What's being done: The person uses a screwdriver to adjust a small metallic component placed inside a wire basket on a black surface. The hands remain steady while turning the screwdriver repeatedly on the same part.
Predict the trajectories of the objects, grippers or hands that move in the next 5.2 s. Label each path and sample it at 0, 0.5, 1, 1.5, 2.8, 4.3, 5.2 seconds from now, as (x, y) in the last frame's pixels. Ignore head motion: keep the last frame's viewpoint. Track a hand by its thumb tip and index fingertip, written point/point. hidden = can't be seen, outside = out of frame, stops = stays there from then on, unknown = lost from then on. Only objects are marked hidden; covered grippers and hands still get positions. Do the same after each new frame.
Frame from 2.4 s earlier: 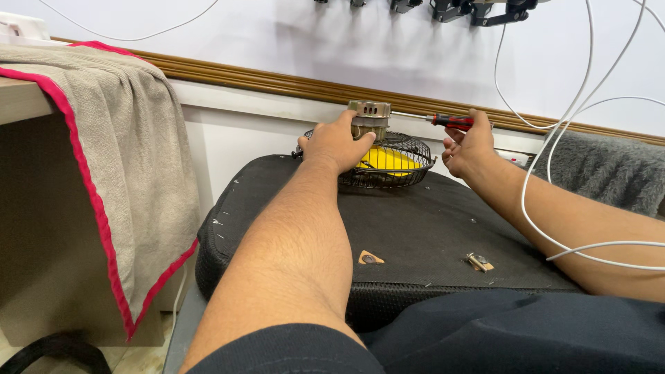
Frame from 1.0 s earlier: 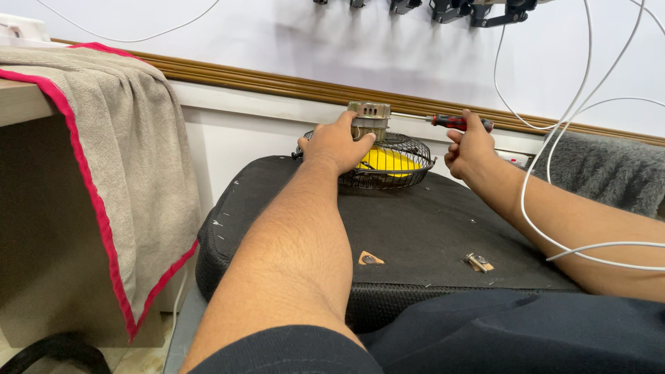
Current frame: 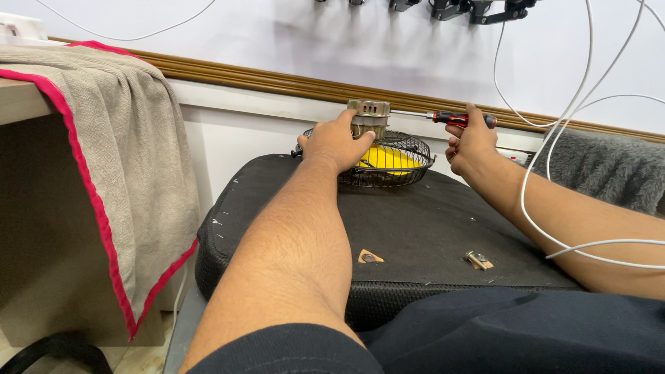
left hand: (370, 137)/(353, 116) (370, 137)/(351, 116) (365, 134)/(359, 134) (365, 131)/(371, 137) (348, 133)/(354, 131) (356, 127)/(357, 134) (357, 131)/(358, 137)

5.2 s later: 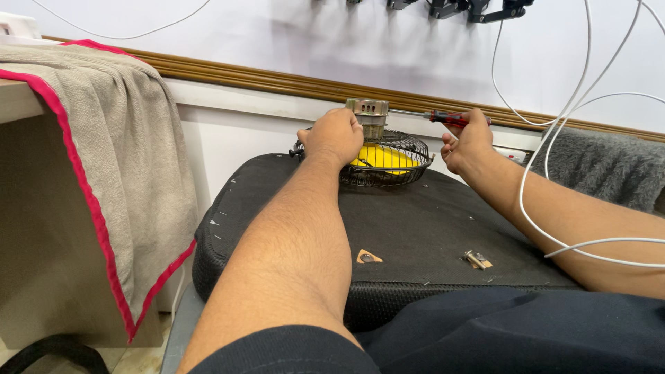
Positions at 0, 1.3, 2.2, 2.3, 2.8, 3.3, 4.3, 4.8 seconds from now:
right hand: (465, 115)/(459, 119) (464, 110)/(454, 123) (465, 119)/(459, 122) (462, 120)/(463, 122) (466, 111)/(457, 121) (468, 112)/(458, 121) (475, 103)/(463, 125) (472, 111)/(451, 120)

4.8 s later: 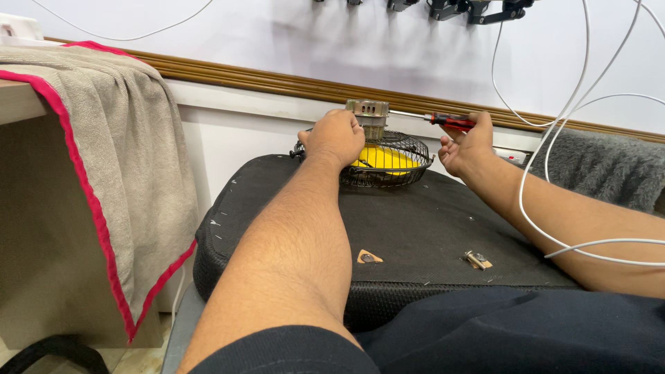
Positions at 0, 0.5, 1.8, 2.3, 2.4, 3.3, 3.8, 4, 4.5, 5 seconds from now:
right hand: (472, 112)/(451, 121) (469, 118)/(459, 120) (472, 116)/(462, 128) (472, 104)/(464, 125) (476, 106)/(456, 124) (468, 113)/(457, 127) (469, 109)/(462, 129) (473, 107)/(455, 126) (462, 113)/(457, 124) (465, 113)/(456, 119)

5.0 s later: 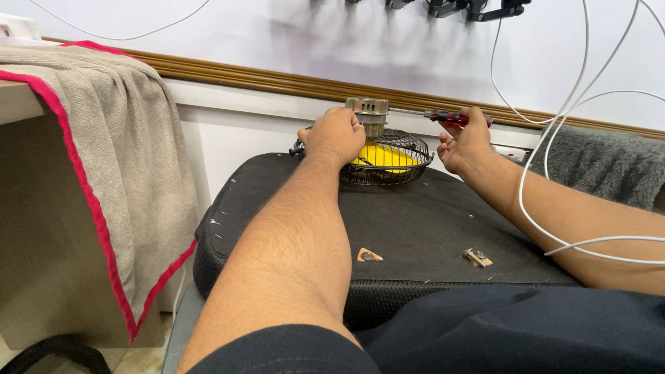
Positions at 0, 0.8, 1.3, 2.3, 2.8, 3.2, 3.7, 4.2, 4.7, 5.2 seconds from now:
left hand: (351, 134)/(357, 136) (364, 128)/(364, 129) (360, 125)/(363, 127) (355, 121)/(358, 123) (355, 119)/(358, 115) (351, 119)/(351, 123) (350, 120)/(353, 124) (348, 132)/(358, 124) (345, 133)/(351, 122) (333, 119)/(336, 116)

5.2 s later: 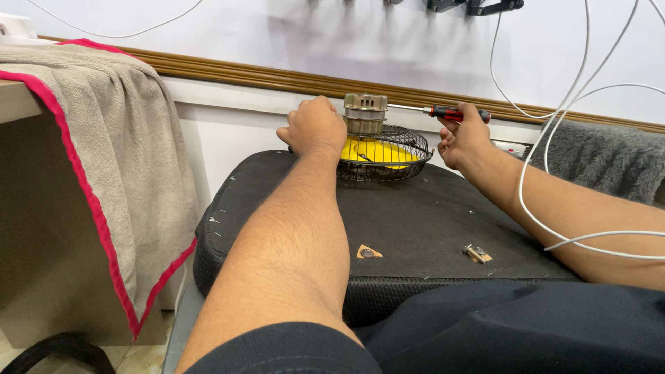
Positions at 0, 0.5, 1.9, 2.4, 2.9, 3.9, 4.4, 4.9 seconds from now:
left hand: (332, 118)/(335, 114) (335, 119)/(332, 110) (360, 132)/(360, 123) (362, 133)/(360, 125) (361, 132)/(360, 126) (362, 133)/(362, 133) stops

